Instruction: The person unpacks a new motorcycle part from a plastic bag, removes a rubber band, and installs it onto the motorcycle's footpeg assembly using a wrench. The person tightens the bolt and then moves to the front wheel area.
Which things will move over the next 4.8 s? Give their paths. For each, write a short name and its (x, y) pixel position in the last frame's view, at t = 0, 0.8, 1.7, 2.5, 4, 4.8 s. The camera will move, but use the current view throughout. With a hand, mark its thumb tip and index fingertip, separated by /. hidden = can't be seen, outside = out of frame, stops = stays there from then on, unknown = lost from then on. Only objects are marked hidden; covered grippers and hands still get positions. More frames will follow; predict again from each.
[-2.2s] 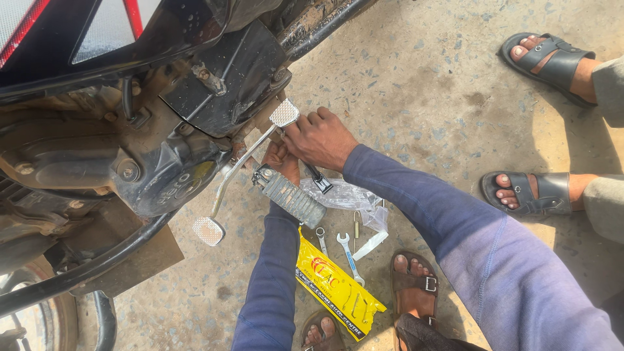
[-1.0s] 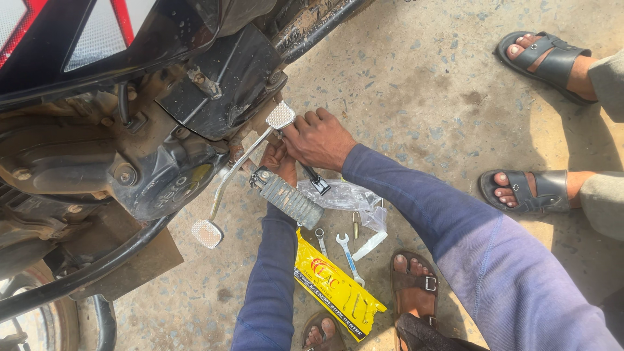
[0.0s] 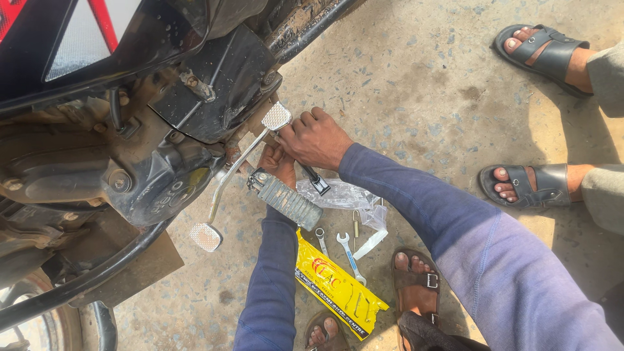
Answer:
silver open-end wrench: (350, 257) (350, 257) (350, 257) hidden (351, 161) (307, 122)
left hand: (294, 145)/(283, 135) (294, 146)/(285, 136) (295, 144)/(286, 135) (288, 142)/(272, 127) (281, 135)/(285, 131) (285, 148)/(280, 137)
right hand: (283, 140)/(299, 132) (281, 141)/(300, 135) (283, 140)/(299, 133) (316, 161)/(331, 154) (360, 179)/(355, 155) (306, 123)/(309, 121)

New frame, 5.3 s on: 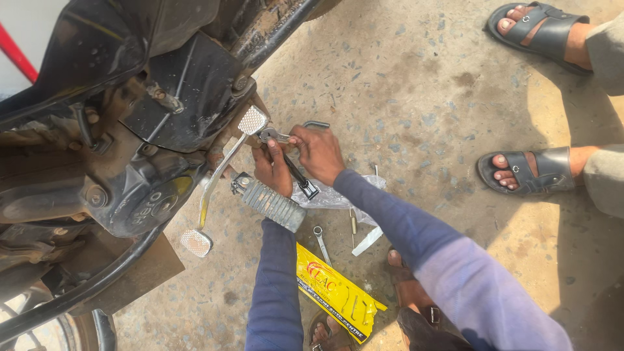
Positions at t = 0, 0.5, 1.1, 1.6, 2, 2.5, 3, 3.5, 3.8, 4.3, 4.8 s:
silver open-end wrench: (286, 138) (291, 136) (285, 116) (285, 117) (285, 125) (286, 132) (280, 115) (294, 101) (300, 100) (300, 98) (300, 105)
black metal side stand: (293, 170) (291, 173) (294, 175) (295, 174) (301, 180) (299, 176) (298, 176) (302, 180) stops
left hand: (271, 142)/(267, 134) (275, 146)/(278, 144) (277, 142)/(284, 140) (271, 136)/(286, 135) (278, 135)/(288, 139) (289, 139)/(291, 140) (289, 137)/(289, 129) (278, 128)/(292, 134) (277, 129)/(291, 136) (278, 133)/(288, 139) (281, 136)/(285, 139)
right hand: (293, 139)/(293, 141) (289, 143)/(291, 144) (287, 122)/(288, 117) (282, 130)/(293, 118) (288, 140)/(294, 138) (296, 141)/(302, 139) (287, 124)/(298, 111) (288, 113)/(301, 117) (283, 121)/(301, 120) (288, 124)/(303, 131) (288, 131)/(299, 132)

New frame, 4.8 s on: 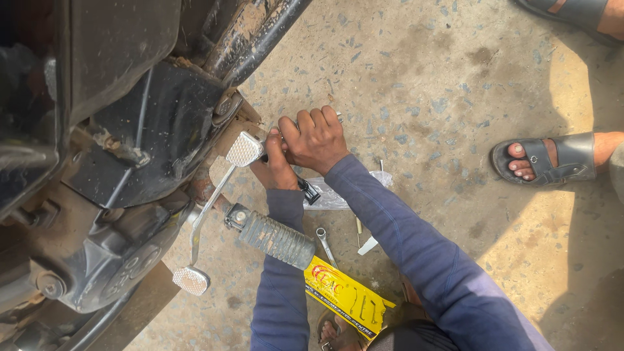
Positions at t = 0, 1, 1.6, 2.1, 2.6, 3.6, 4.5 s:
silver open-end wrench: (304, 132) (384, 232) (360, 235) stops
black metal side stand: (300, 183) (291, 170) (286, 165) (287, 167) (289, 170) stops
left hand: (273, 132)/(278, 134) (251, 138)/(277, 149) (254, 145)/(279, 146) stops
right hand: (281, 128)/(294, 128) (334, 213)/(339, 206) (316, 209)/(316, 197) (263, 123)/(255, 117) (253, 118)/(242, 118) (250, 113)/(240, 116) (254, 113)/(243, 115)

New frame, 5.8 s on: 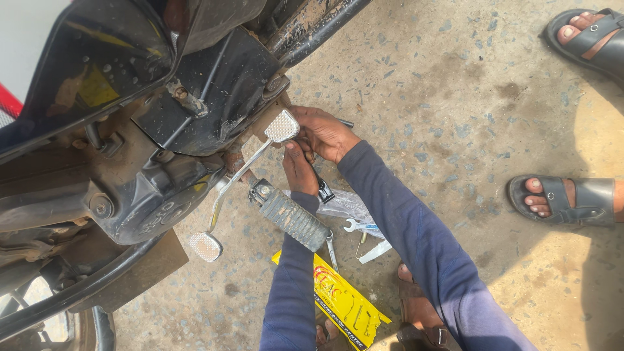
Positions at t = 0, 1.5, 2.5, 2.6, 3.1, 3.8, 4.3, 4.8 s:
silver open-end wrench: (368, 227) (368, 227) (368, 227) (368, 227) (370, 225) (414, 182) (357, 120) (307, 127)
black metal side stand: (314, 174) (317, 180) (313, 173) (313, 171) (313, 162) (303, 126) (315, 163) (314, 165)
left hand: (286, 144)/(308, 149) (287, 142)/(309, 149) (284, 143)/(307, 152) (284, 143)/(308, 151) (283, 130)/(312, 139) (304, 108)/(313, 108) (287, 118)/(308, 133) (288, 128)/(296, 132)
right hand: (288, 114)/(276, 112) (295, 118)/(280, 115) (278, 124)/(268, 126) (277, 123)/(267, 125) (361, 205)/(360, 201) (416, 201)/(405, 177) (350, 129)/(344, 113) (299, 130)/(288, 116)

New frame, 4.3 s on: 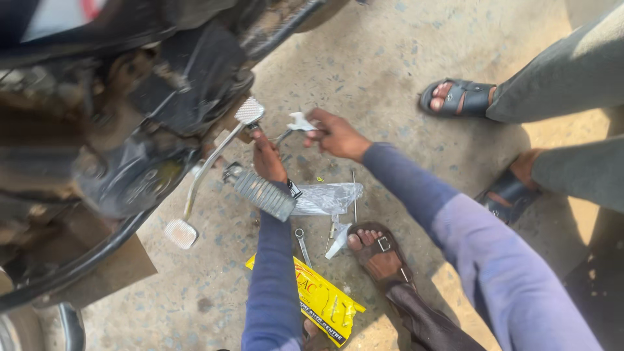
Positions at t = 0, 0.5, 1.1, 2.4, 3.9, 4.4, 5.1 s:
silver open-end wrench: (314, 127) (270, 134) hidden (251, 117) (259, 119) (260, 136) (261, 132)
black metal side stand: (280, 168) (280, 171) (282, 178) (269, 191) (272, 181) (274, 185) (272, 180)
left hand: (251, 127)/(272, 142) (254, 137)/(260, 144) (259, 149)/(257, 147) (242, 180)/(260, 181) (249, 171)/(259, 164) stops
right hand: (308, 135)/(302, 123) (263, 139)/(253, 128) (269, 145)/(257, 129) (267, 142)/(246, 137) (276, 140)/(255, 127) (265, 154)/(255, 143) (265, 150)/(253, 134)

